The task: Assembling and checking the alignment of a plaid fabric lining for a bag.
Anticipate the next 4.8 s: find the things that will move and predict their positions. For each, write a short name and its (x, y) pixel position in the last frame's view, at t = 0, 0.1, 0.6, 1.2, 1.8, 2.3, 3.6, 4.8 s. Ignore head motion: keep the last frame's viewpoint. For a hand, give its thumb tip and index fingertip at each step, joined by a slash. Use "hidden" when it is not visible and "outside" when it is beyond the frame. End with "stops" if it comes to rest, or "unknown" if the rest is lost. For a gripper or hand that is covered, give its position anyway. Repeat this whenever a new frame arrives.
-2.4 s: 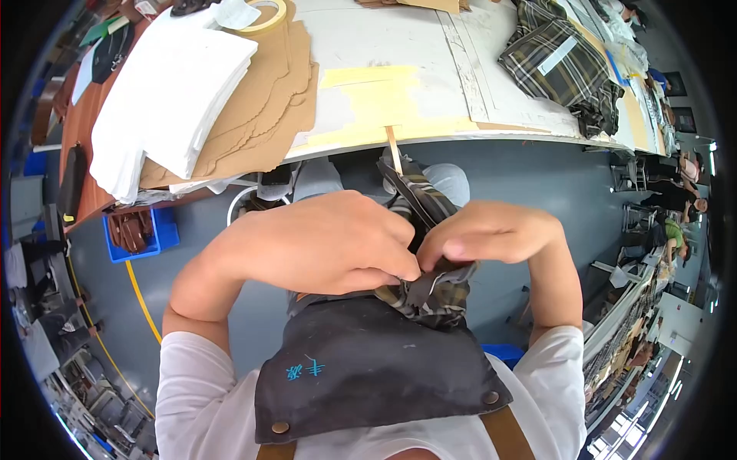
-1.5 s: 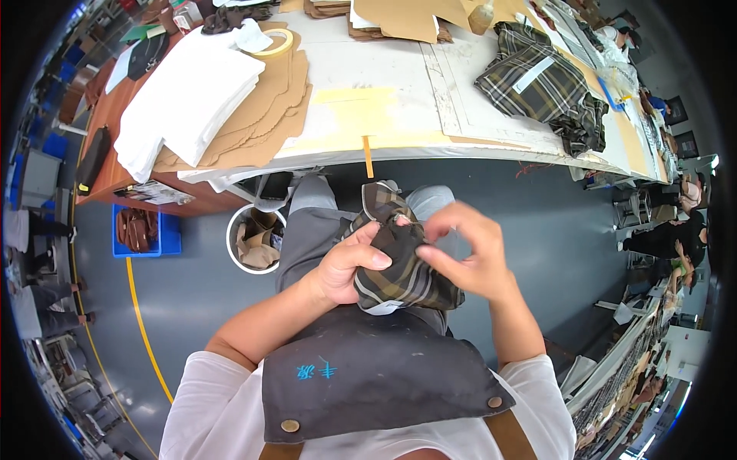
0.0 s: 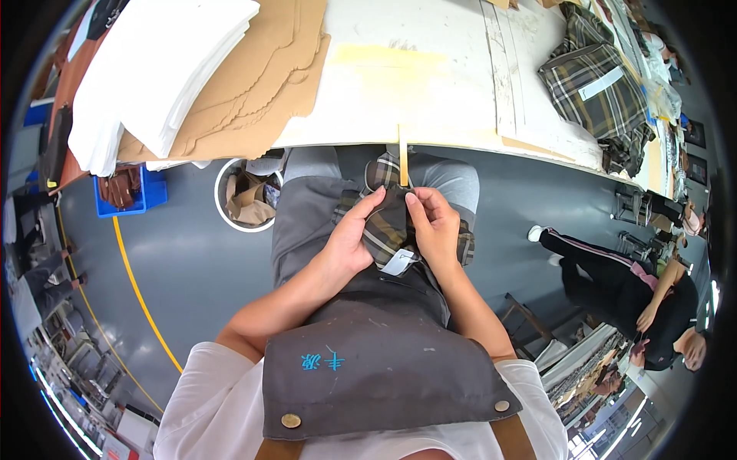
left hand: (380, 190)/(397, 194) (381, 187)/(397, 191) (380, 185)/(398, 188) (380, 176)/(398, 181) (396, 179)/(410, 183) (396, 151)/(410, 160) (396, 151)/(409, 154) (395, 191)/(418, 174)
right hand: (406, 198)/(408, 197) (409, 195)/(410, 193) (409, 192)/(412, 190) (411, 194)/(416, 191) (424, 184)/(424, 184) (412, 208)/(419, 198) (418, 216)/(428, 227) (435, 212)/(437, 223)

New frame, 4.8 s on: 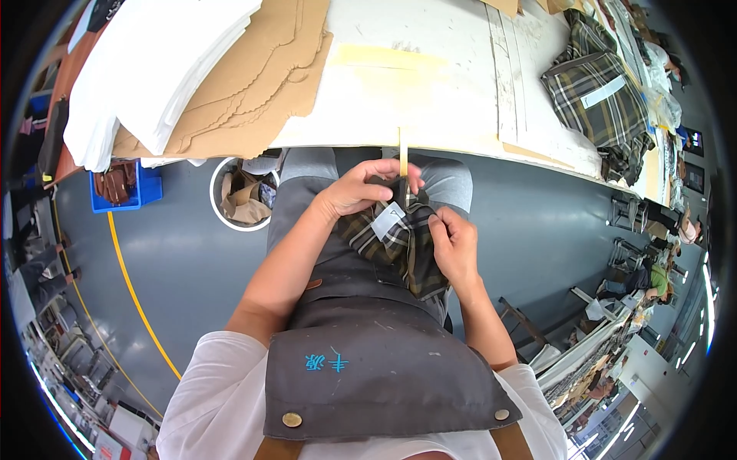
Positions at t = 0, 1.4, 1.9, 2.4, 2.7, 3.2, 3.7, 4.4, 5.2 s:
left hand: (394, 194)/(417, 177) (399, 161)/(401, 159) (397, 161)/(400, 159) (400, 160)/(400, 158) (401, 160)/(402, 159) (392, 176)/(387, 168) (392, 174)/(396, 171) (396, 175)/(399, 172) (387, 171)/(380, 160)
right hand: (434, 216)/(435, 228) (404, 184)/(410, 183) (406, 183)/(409, 182) (405, 183)/(411, 182) (408, 171)/(413, 169) (406, 166)/(410, 160) (407, 173)/(410, 168) stops

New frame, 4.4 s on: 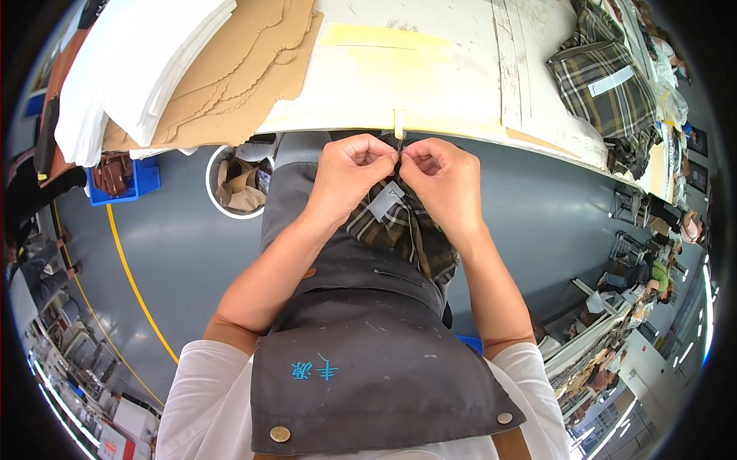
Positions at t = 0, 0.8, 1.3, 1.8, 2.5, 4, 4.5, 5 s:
left hand: (392, 160)/(395, 157) (383, 156)/(375, 145) (395, 156)/(405, 145) (396, 148)/(401, 150) (395, 145)/(400, 144) (397, 147)/(405, 154) (396, 145)/(405, 154) (396, 147)/(410, 149)
right hand: (406, 161)/(408, 157) (409, 156)/(413, 156) (407, 150)/(414, 152) (407, 209)/(415, 197) (398, 201)/(414, 206) (410, 155)/(411, 159) (411, 155)/(412, 155) (410, 150)/(413, 146)

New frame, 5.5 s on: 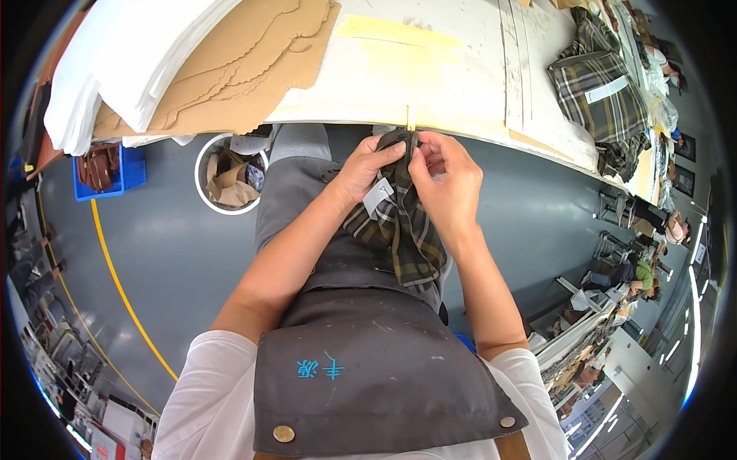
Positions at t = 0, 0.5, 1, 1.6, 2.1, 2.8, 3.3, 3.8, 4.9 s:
left hand: (402, 145)/(414, 145) (402, 145)/(413, 145) (401, 145)/(410, 146) (400, 143)/(410, 142) (400, 145)/(411, 141) (407, 137)/(393, 144) (400, 141)/(390, 153) (399, 148)/(397, 153) (399, 153)/(394, 157)
right hand: (418, 152)/(424, 140) (412, 146)/(420, 151) (413, 147)/(417, 152) (415, 139)/(414, 144) (413, 134)/(417, 138) (412, 139)/(415, 140) (415, 136)/(413, 139) stops

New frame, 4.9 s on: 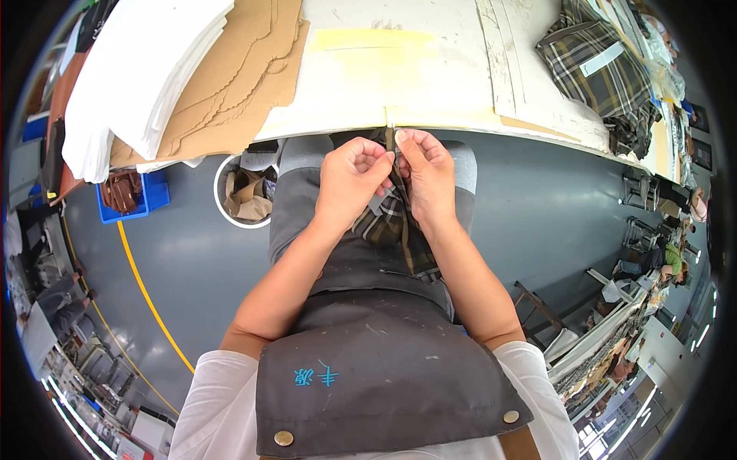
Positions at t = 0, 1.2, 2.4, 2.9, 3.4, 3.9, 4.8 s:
left hand: (390, 155)/(387, 159) (385, 151)/(392, 133) (381, 135)/(391, 130) stops
right hand: (401, 134)/(400, 139) (393, 145)/(395, 142) (397, 147)/(399, 147) (394, 126)/(398, 134) (398, 159)/(404, 142) (392, 150)/(403, 135) (397, 124)/(401, 133)

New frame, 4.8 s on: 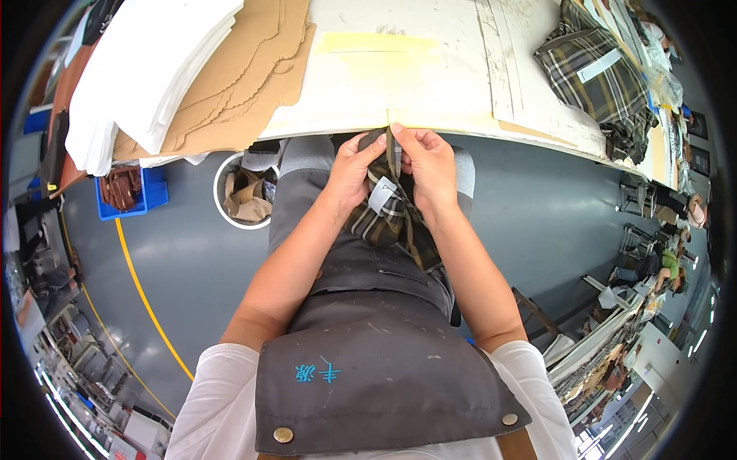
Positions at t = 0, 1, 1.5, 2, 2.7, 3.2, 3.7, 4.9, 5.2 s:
olive plaid fabric lining with white tag: (393, 212) (395, 211) (391, 210) (389, 209) (398, 247) (396, 246) (393, 241) (408, 250) (403, 250)
left hand: (383, 138)/(390, 130) (383, 133)/(390, 131) (374, 133)/(382, 128) (375, 180)/(368, 163) (354, 284)/(355, 239) (354, 268)/(352, 224) (392, 295)/(377, 201) (384, 254)/(398, 203) (399, 290)/(397, 213)
right hand: (399, 126)/(402, 135) (407, 132)/(409, 133) (399, 154)/(397, 152) (402, 220)/(412, 200) (442, 274)/(436, 269) (448, 264)/(438, 264) (441, 253)/(431, 245) (434, 267)/(440, 250) (432, 271)/(438, 262)

